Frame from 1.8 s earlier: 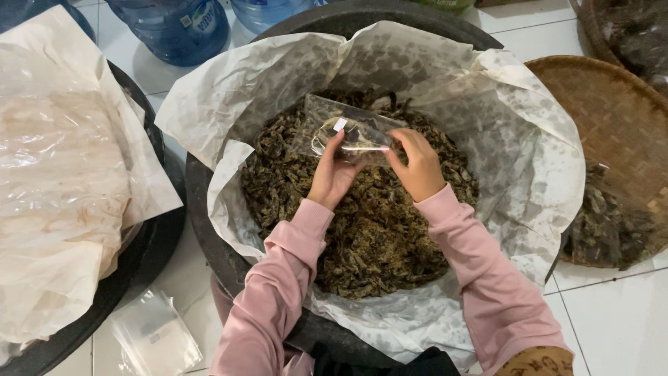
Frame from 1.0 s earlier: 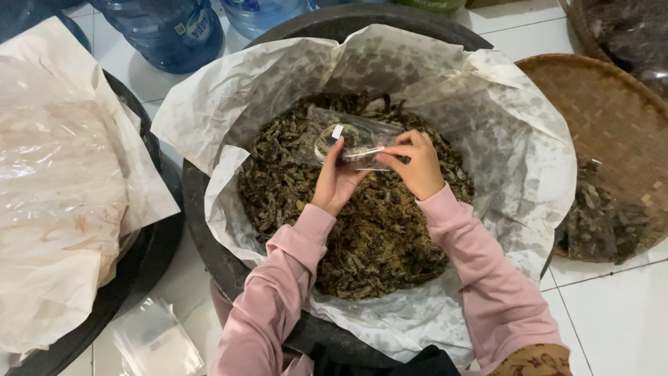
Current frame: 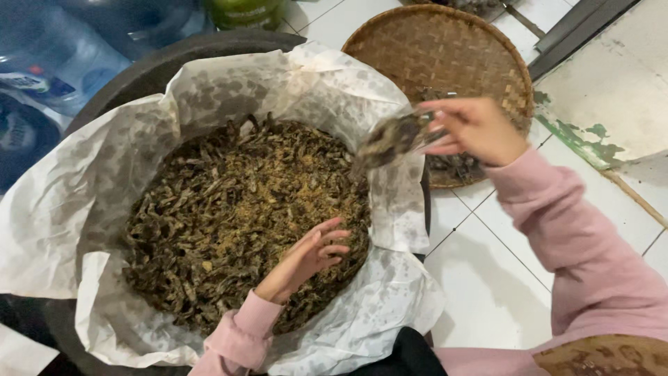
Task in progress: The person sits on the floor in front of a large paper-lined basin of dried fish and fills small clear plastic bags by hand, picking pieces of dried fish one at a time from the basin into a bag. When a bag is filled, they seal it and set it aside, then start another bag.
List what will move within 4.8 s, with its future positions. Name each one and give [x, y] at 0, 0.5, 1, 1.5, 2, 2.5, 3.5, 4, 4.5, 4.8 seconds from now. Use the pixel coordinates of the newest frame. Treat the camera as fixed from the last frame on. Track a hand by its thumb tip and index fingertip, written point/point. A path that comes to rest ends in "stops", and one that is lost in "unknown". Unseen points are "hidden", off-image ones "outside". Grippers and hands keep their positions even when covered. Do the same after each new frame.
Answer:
clear plastic bag of dried fish: [395, 138] [504, 75] [489, 113] [484, 119] stops
clear plastic bag with white label: hidden hidden hidden hidden hidden hidden hidden hidden [214, 279] [228, 217]
left hand: [318, 230]/[341, 220] [300, 218]/[312, 214] [284, 213]/[295, 213] [171, 257]/[168, 257] [148, 312]/[149, 308] [150, 327]/[151, 321] [116, 361]/[114, 358] [130, 374]/[125, 375] [188, 317]/[185, 318] [212, 239]/[207, 232]
right hand: [441, 116]/[424, 107] [539, 62]/[536, 55] [512, 102]/[513, 99] [516, 111]/[522, 111] [358, 168]/[352, 163] [249, 301]/[259, 293] [259, 282]/[257, 278] [260, 302]/[258, 293] [268, 232]/[215, 223] [248, 191]/[238, 177]

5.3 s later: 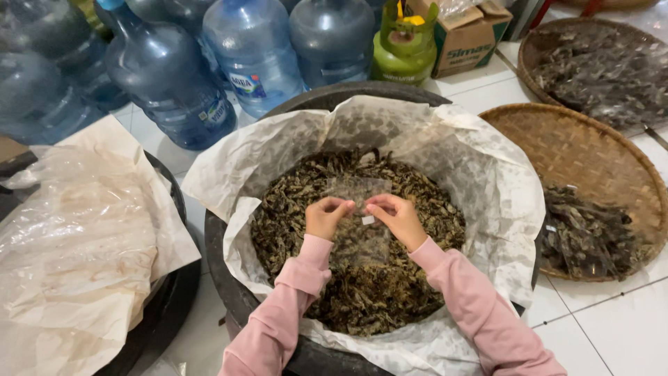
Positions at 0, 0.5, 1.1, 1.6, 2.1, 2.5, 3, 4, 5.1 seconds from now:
clear plastic bag with white label: [359, 221] [362, 217] [357, 215] [334, 206] [321, 206] [339, 216] [350, 207] [342, 212] [304, 204]
left hand: [351, 203]/[348, 206] [346, 203]/[349, 199] [345, 208]/[344, 203] [364, 225]/[365, 207] [283, 204]/[294, 171] [318, 215]/[309, 171] [342, 221]/[345, 184] [328, 203]/[345, 183] [281, 194]/[301, 184]
right hand: [372, 207]/[368, 202] [381, 197]/[388, 179] [383, 215]/[375, 210] [367, 224]/[359, 213] [352, 239]/[329, 237] [353, 238]/[334, 219] [346, 240]/[334, 223] [343, 239]/[337, 213] [341, 230]/[329, 209]

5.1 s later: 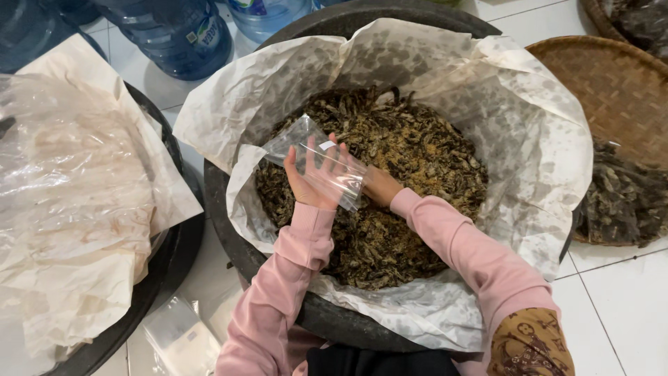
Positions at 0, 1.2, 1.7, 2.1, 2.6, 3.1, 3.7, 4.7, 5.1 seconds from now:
clear plastic bag with white label: [316, 160] [315, 164] [319, 161] [316, 161] [317, 162] [319, 158] [335, 159] [339, 164] [353, 166]
left hand: [291, 149]/[313, 135] [290, 149]/[305, 137] [290, 150]/[305, 134] [298, 153]/[309, 133] [303, 158]/[318, 140] [296, 154]/[315, 139] [346, 156]/[352, 151] [347, 158]/[354, 158] [300, 149]/[320, 129]
right hand: [354, 185]/[342, 162] [371, 194]/[375, 182] [359, 199]/[366, 188] [358, 206]/[365, 193] [360, 195]/[373, 185] [371, 182]/[373, 168] [377, 181]/[371, 168] [368, 193]/[361, 166] [372, 194]/[369, 161]

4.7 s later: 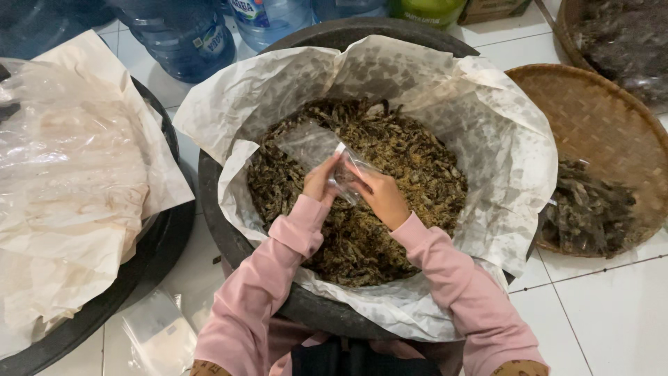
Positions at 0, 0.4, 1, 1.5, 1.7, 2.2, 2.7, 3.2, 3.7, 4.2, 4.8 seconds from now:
clear plastic bag with white label: [326, 159] [338, 161] [364, 196] [292, 152] [298, 157] [316, 165] [312, 158] [324, 164] [311, 158] [313, 163] [318, 159]
piece of dried fish: hidden hidden hidden hidden hidden hidden [368, 161] [340, 176] hidden hidden hidden
left hand: [334, 155]/[340, 156] [290, 141]/[310, 127] [345, 160]/[352, 150] [250, 134]/[267, 129] [254, 135]/[274, 131] [274, 136]/[295, 135] [269, 135]/[285, 134] [294, 137]/[306, 138] [268, 138]/[286, 135] [270, 139]/[289, 138] [277, 134]/[294, 133]
right hand: [351, 186]/[346, 161] [354, 186]/[353, 156] [348, 192]/[342, 168] [367, 183]/[359, 182] [337, 216]/[330, 207] [344, 229]/[332, 218] [367, 177]/[378, 165] [346, 189]/[348, 174] [371, 174]/[366, 175] [346, 227]/[334, 216] [369, 196]/[372, 188]

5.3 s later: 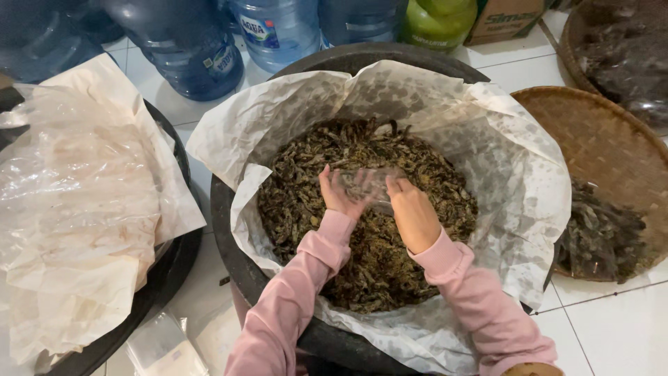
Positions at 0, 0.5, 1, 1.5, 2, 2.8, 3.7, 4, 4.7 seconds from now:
clear plastic bag with white label: [363, 187] [351, 187] [340, 176] [336, 174] [338, 175] [331, 168] [287, 157] stops
left hand: [325, 166]/[339, 166] [323, 166]/[339, 167] [299, 160]/[313, 161] [293, 160]/[308, 161] [294, 160]/[309, 161] [295, 155]/[311, 152] [238, 150]/[262, 140] stops
right hand: [393, 199]/[386, 178] [380, 196]/[375, 188] [443, 169]/[436, 170] [402, 216]/[403, 198] [397, 204]/[400, 199] [343, 184]/[343, 160] [341, 152]/[336, 152] [322, 151]/[320, 146] [330, 151]/[330, 147]

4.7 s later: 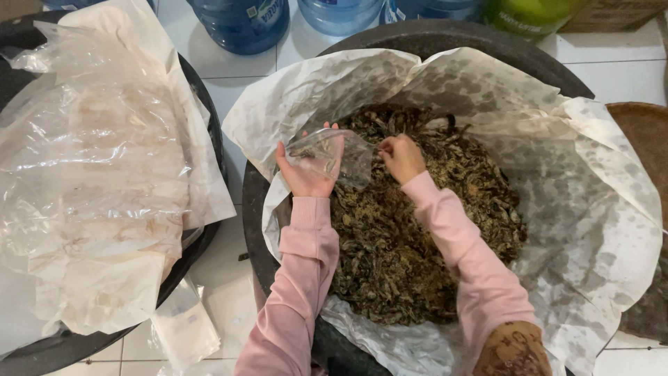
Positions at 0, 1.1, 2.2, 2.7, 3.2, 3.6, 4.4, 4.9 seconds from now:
clear plastic bag with white label: [330, 157] [342, 164] [340, 162] [343, 162] [387, 180] [394, 182] [349, 165] [354, 164]
piece of dried fish: hidden hidden hidden [398, 181] [375, 179] hidden hidden hidden
left hand: [280, 142]/[305, 132] [286, 142]/[312, 124] [284, 141]/[308, 128] [287, 142]/[311, 127] [344, 150]/[371, 141] [356, 161]/[383, 157] [321, 149]/[352, 144] [325, 156]/[350, 154]
right hand: [381, 151]/[382, 145] [421, 165]/[408, 159] [392, 161]/[392, 154] [415, 184]/[418, 177] [398, 211]/[389, 181] [423, 208]/[416, 198] [431, 152]/[427, 149] [400, 135]/[403, 125]

